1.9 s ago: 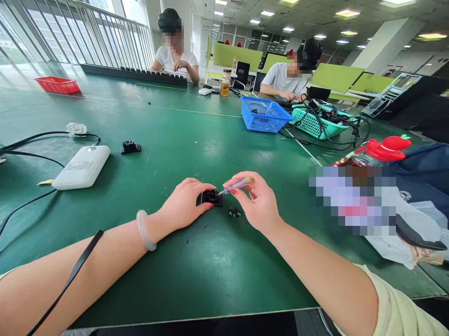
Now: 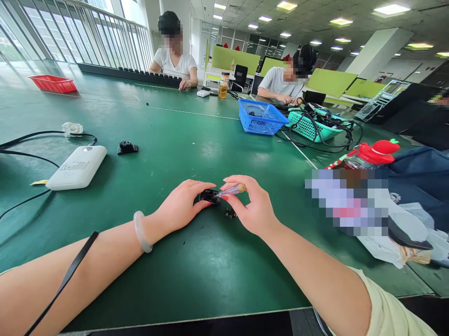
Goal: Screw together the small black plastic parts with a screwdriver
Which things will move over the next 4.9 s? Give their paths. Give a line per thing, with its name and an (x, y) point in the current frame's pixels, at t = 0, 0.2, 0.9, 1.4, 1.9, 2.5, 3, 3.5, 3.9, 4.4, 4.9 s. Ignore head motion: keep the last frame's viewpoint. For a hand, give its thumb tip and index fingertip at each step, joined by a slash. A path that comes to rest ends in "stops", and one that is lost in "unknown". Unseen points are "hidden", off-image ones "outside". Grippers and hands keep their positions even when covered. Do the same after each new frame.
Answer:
clear-handled screwdriver: (231, 190) (233, 193) (249, 191) (243, 188) stops
black plastic base plate: (209, 196) (208, 194) (209, 196) (208, 193) (203, 192) (153, 166) (125, 167) stops
small black part with metal contacts: (230, 213) (230, 213) (230, 213) (213, 206) (210, 201) hidden hidden hidden hidden hidden hidden
left hand: (211, 201)/(215, 188) (208, 198)/(215, 186) (193, 196)/(199, 189) (215, 210)/(222, 198) (212, 203)/(217, 199) (158, 166)/(160, 162) (120, 146)/(120, 144) (119, 151)/(120, 152) (121, 154)/(120, 155) (124, 156)/(122, 158) (126, 171)/(105, 174)
right hand: (225, 193)/(223, 183) (230, 194)/(226, 184) (247, 182)/(244, 174) (245, 186)/(243, 176) (245, 187)/(244, 177) (243, 187)/(243, 177) (243, 186)/(243, 177) (241, 187)/(240, 177) stops

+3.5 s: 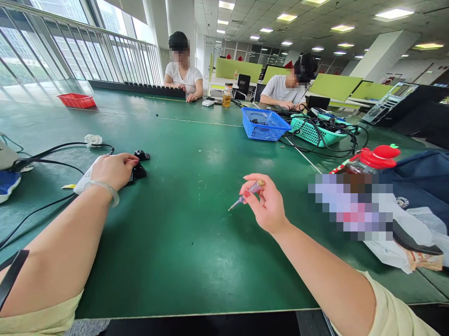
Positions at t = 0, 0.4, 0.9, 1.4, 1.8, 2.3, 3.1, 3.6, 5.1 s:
clear-handled screwdriver: (247, 194) (247, 195) (247, 195) (247, 195) (247, 194) (247, 195) (247, 194) (250, 193) (245, 214)
black plastic base plate: (138, 173) (138, 173) (139, 173) (138, 173) (138, 173) (140, 171) (139, 171) (138, 167) (220, 207)
small black part with metal contacts: hidden hidden hidden hidden (134, 163) (141, 168) (140, 167) (140, 164) (221, 203)
white power bank: (86, 178) (86, 178) (86, 178) (86, 178) (86, 178) (86, 178) (86, 178) (86, 178) (105, 165)
left hand: (135, 159)/(135, 160) (137, 162)/(136, 163) (139, 164)/(137, 165) (141, 177)/(122, 179) (133, 169)/(128, 170) (136, 172)/(132, 164) (139, 175)/(133, 167) (142, 170)/(132, 165) (130, 171)/(109, 161)

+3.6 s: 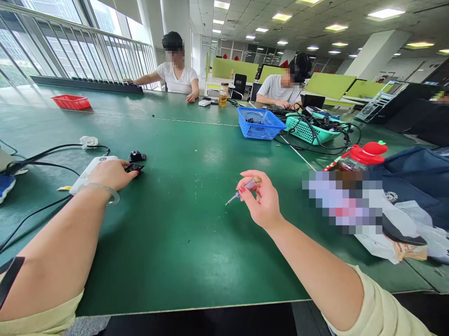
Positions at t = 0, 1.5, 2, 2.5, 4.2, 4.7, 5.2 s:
clear-handled screwdriver: (243, 190) (240, 211) stops
black plastic base plate: (134, 168) (215, 205) stops
small black part with metal contacts: (135, 165) (216, 201) stops
white power bank: (88, 173) (98, 165) (96, 170) (80, 162) hidden (113, 173) (108, 175)
left hand: (138, 171)/(128, 166) (126, 172)/(104, 162) (111, 178)/(89, 165) (79, 160)/(90, 155) unknown

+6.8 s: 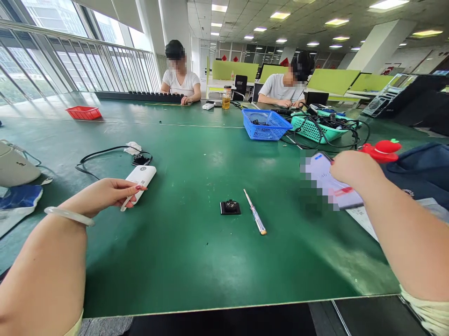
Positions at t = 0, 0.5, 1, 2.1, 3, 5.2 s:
white power bank: (139, 182) (125, 191) (125, 191) (125, 191) (125, 191) hidden
smartphone with lit screen: (332, 182) (162, 156) hidden (154, 166) (150, 160) (132, 183)
left hand: (143, 188)/(144, 190) (137, 192)/(136, 193) (138, 195)/(135, 198) (140, 193)/(134, 198) (137, 193)/(133, 194) (114, 195)/(96, 211)
right hand: (333, 168)/(333, 166) (178, 155)/(178, 147) unknown

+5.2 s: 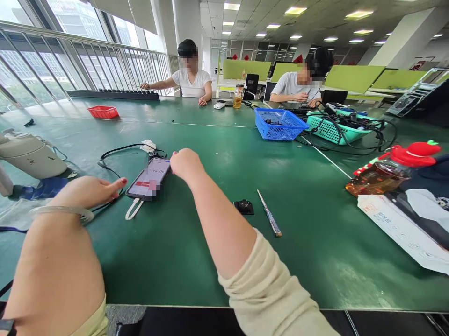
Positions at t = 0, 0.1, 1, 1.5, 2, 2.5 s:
clear-handled screwdriver: (269, 214) (269, 210) (265, 178) (274, 178) (282, 192) (282, 196)
right hand: (172, 159)/(169, 166) (185, 155)/(187, 165) (273, 188)/(266, 189) (279, 177)/(277, 177) (281, 188)/(280, 188) (282, 195)/(281, 194)

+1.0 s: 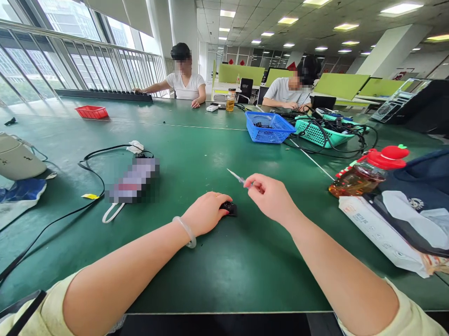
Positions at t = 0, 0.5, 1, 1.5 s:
clear-handled screwdriver: (244, 181) (253, 181) (257, 195) (257, 199)
right hand: (252, 190)/(246, 192) (256, 180)/(256, 179) (257, 191)/(257, 191) (257, 198)/(256, 196)

